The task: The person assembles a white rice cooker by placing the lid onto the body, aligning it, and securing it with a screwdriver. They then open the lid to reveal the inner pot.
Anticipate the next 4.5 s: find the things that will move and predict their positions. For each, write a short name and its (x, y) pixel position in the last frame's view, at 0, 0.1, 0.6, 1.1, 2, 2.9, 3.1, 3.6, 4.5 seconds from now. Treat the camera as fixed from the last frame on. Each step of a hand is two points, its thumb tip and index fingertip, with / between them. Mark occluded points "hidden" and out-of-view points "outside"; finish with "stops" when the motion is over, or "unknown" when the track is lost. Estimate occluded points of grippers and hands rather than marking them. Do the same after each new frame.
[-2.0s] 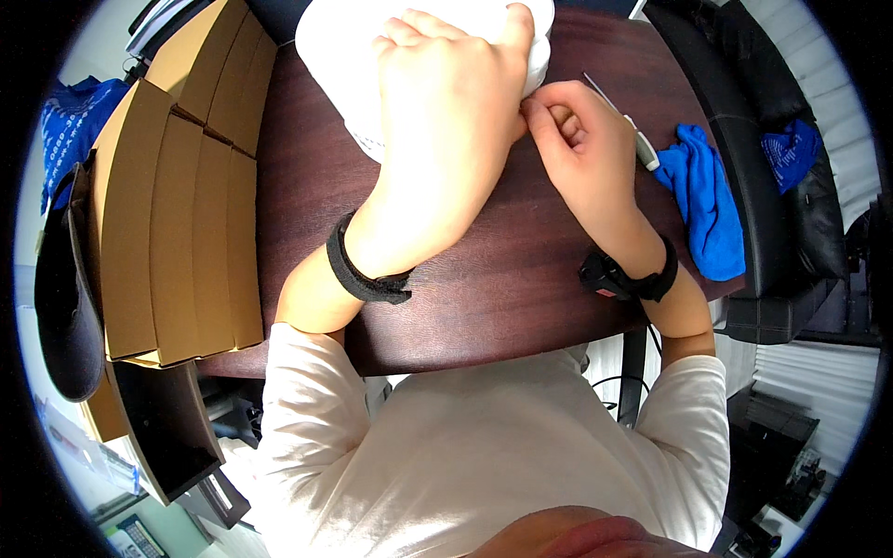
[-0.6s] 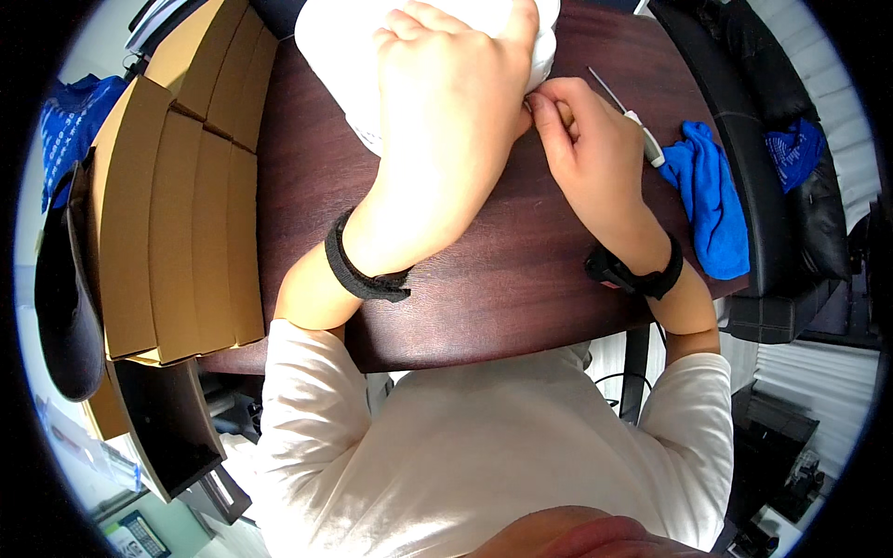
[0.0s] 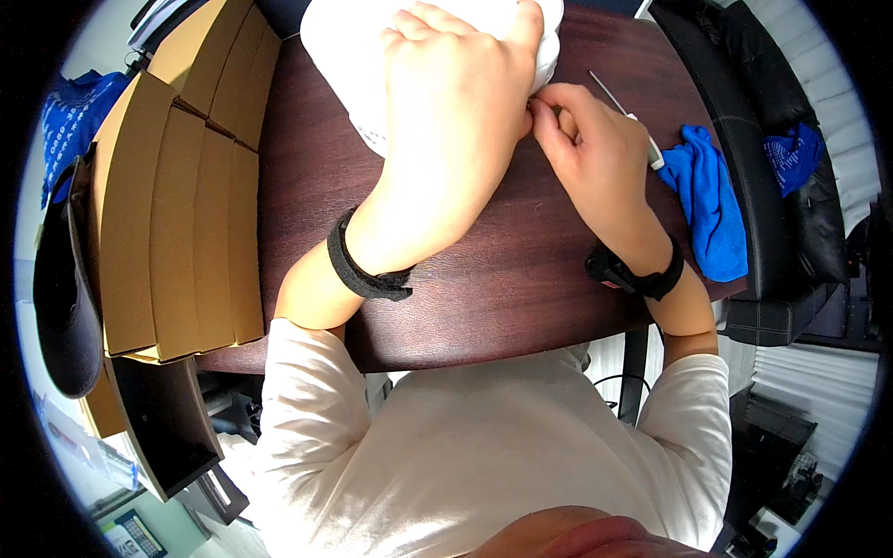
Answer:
right hand: (531, 108)/(544, 99) (532, 110)/(541, 100) (534, 107)/(544, 101) (532, 106)/(543, 101) (529, 110)/(526, 115) (530, 115)/(540, 100) (528, 114)/(539, 103) stops

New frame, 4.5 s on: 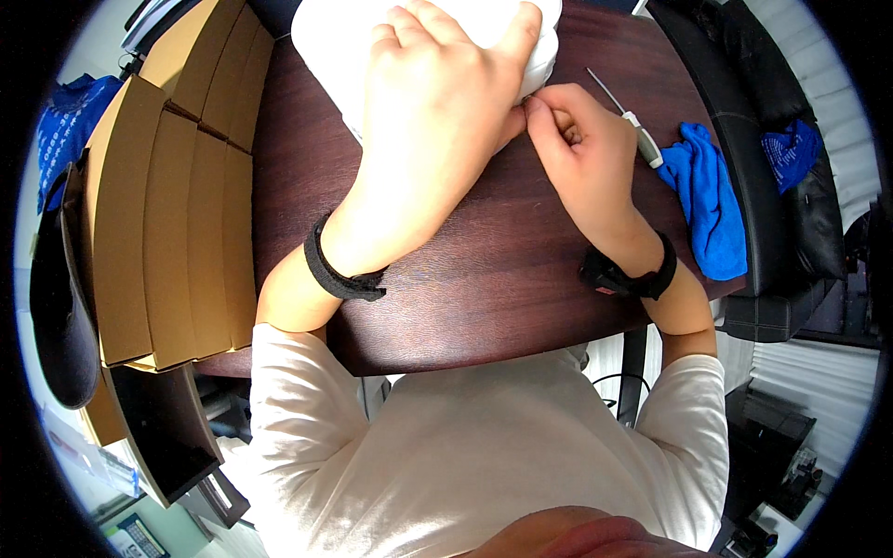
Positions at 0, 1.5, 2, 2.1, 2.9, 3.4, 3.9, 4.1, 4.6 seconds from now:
screwdriver with gray and white handle: (633, 123) (633, 123) (633, 123) (633, 123) (633, 123) (633, 123) (632, 123) (629, 123) (643, 159)
left hand: (493, 92)/(534, 10) (487, 96)/(537, 11) (486, 94)/(535, 9) (487, 95)/(532, 11) (489, 94)/(530, 13) (485, 92)/(528, 14) (487, 95)/(537, 9) (493, 107)/(547, 11) (504, 108)/(543, 16)
right hand: (527, 107)/(534, 106) (534, 108)/(543, 102) (524, 110)/(539, 103) (524, 109)/(538, 103) (521, 109)/(538, 102) (518, 107)/(535, 101) (639, 127)/(657, 117) (630, 145)/(649, 136) (657, 191)/(664, 164)

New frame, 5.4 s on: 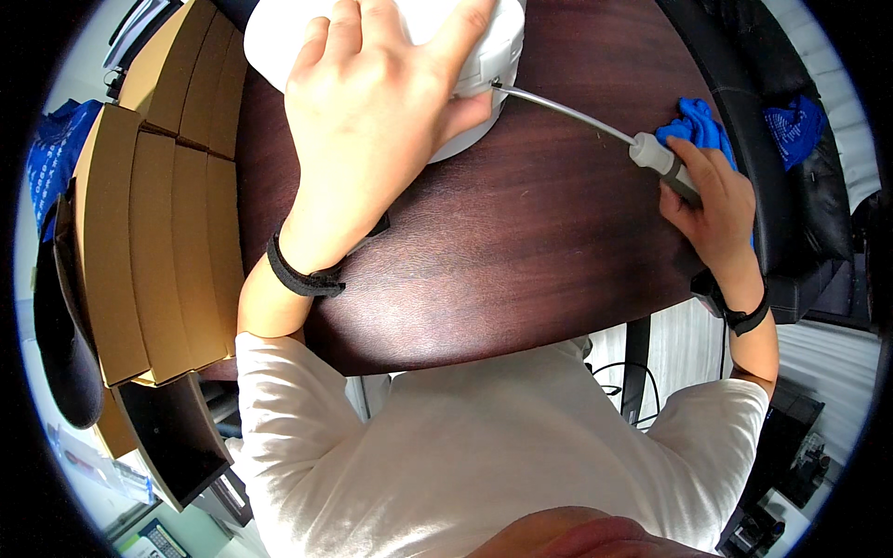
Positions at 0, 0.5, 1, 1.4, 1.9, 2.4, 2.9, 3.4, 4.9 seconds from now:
screwdriver with gray and white handle: (642, 148) (647, 149) (646, 149) (564, 218) (619, 198) (644, 152) (605, 174) (584, 207) (587, 205)
left hand: (433, 82)/outside (479, 96)/outside (474, 97)/outside (463, 91)/outside (464, 95)/outside (474, 96)/outside (473, 96)/outside stops
right hand: (658, 184)/(664, 134) (668, 187)/(671, 140) (666, 195)/(674, 148) (558, 274)/(548, 258) (615, 247)/(628, 205) (656, 191)/(658, 146) (605, 217)/(615, 179) (577, 257)/(574, 242) (579, 237)/(585, 259)

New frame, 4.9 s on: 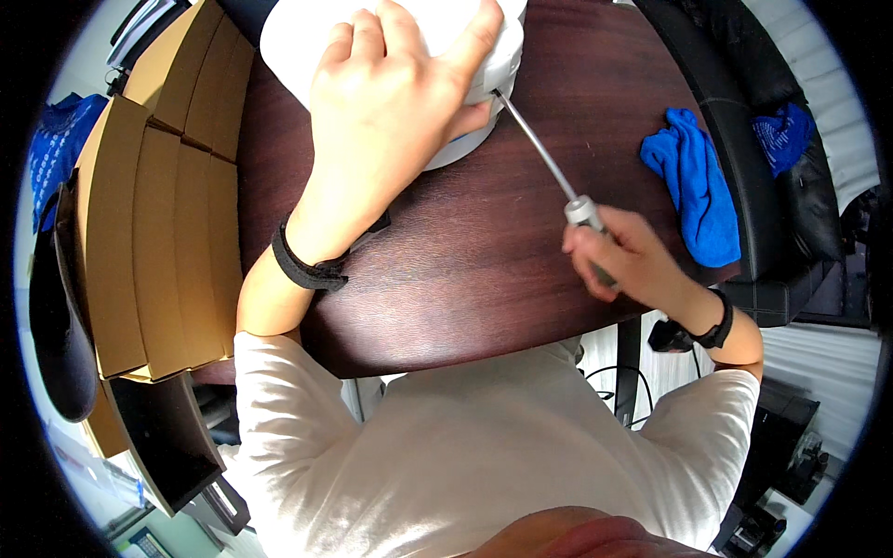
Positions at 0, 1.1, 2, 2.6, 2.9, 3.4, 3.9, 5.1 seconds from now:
screwdriver with gray and white handle: (578, 206) (618, 166) (612, 164) (554, 216) (611, 178) (626, 148) (559, 206) (619, 156)
left hand: (466, 104)/(516, 9) (441, 100)/(489, 11) stops
right hand: (570, 236)/(576, 259) (612, 194)/(635, 175) (606, 192)/(632, 176) (546, 238)/(547, 266) (602, 202)/(626, 196) (615, 173)/(646, 157) (567, 205)/(562, 252) (606, 186)/(636, 175)

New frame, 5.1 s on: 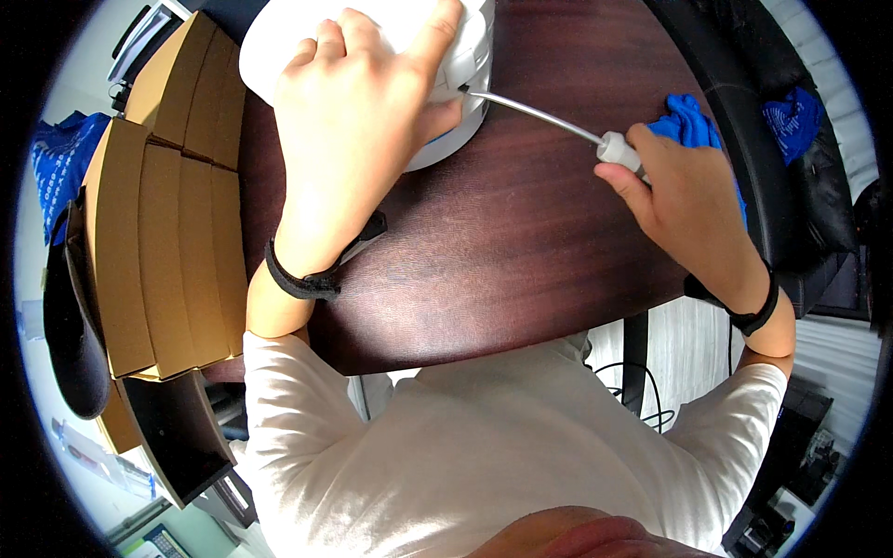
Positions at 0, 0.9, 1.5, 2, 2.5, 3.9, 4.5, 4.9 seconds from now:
screwdriver with gray and white handle: (610, 146) (598, 152) (592, 149) (579, 178) (605, 146) (601, 161) (604, 135) (621, 85)
right hand: (596, 179)/(630, 165) (587, 181)/(618, 165) (575, 173)/(602, 173) (573, 190)/(586, 214) (590, 177)/(626, 161) (588, 184)/(613, 184) (591, 164)/(628, 144) (637, 124)/(664, 67)

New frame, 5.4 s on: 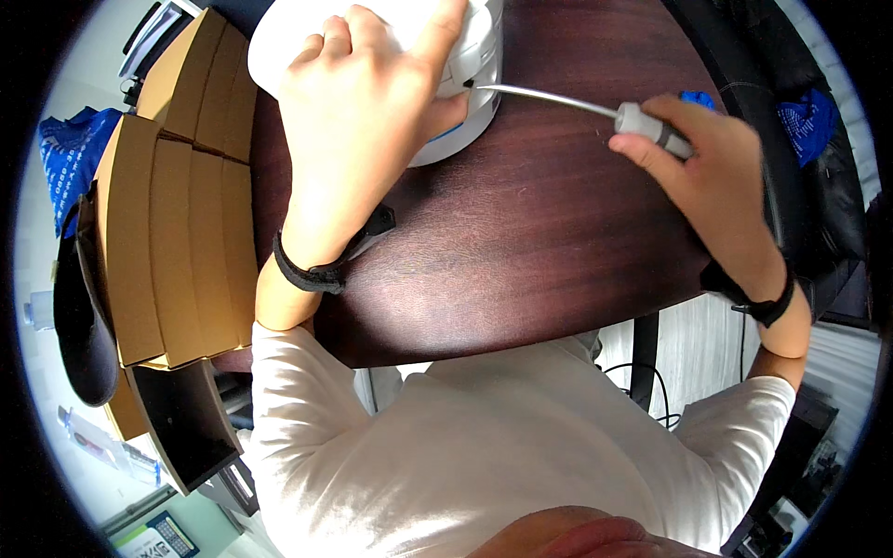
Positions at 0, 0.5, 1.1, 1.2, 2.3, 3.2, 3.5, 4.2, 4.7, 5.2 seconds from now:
screwdriver with gray and white handle: (627, 119) (553, 196) (603, 153) (601, 146) (536, 193) (604, 136) (606, 136) (616, 118) (614, 130) (610, 102)
right hand: (613, 149)/(644, 127) (559, 184)/(549, 243) (591, 178)/(619, 177) (591, 172)/(620, 169) (532, 196)/(535, 233) (588, 163)/(622, 151) (588, 165)/(630, 153) (601, 148)/(646, 134) (595, 156)/(636, 129) (604, 133)/(644, 103)

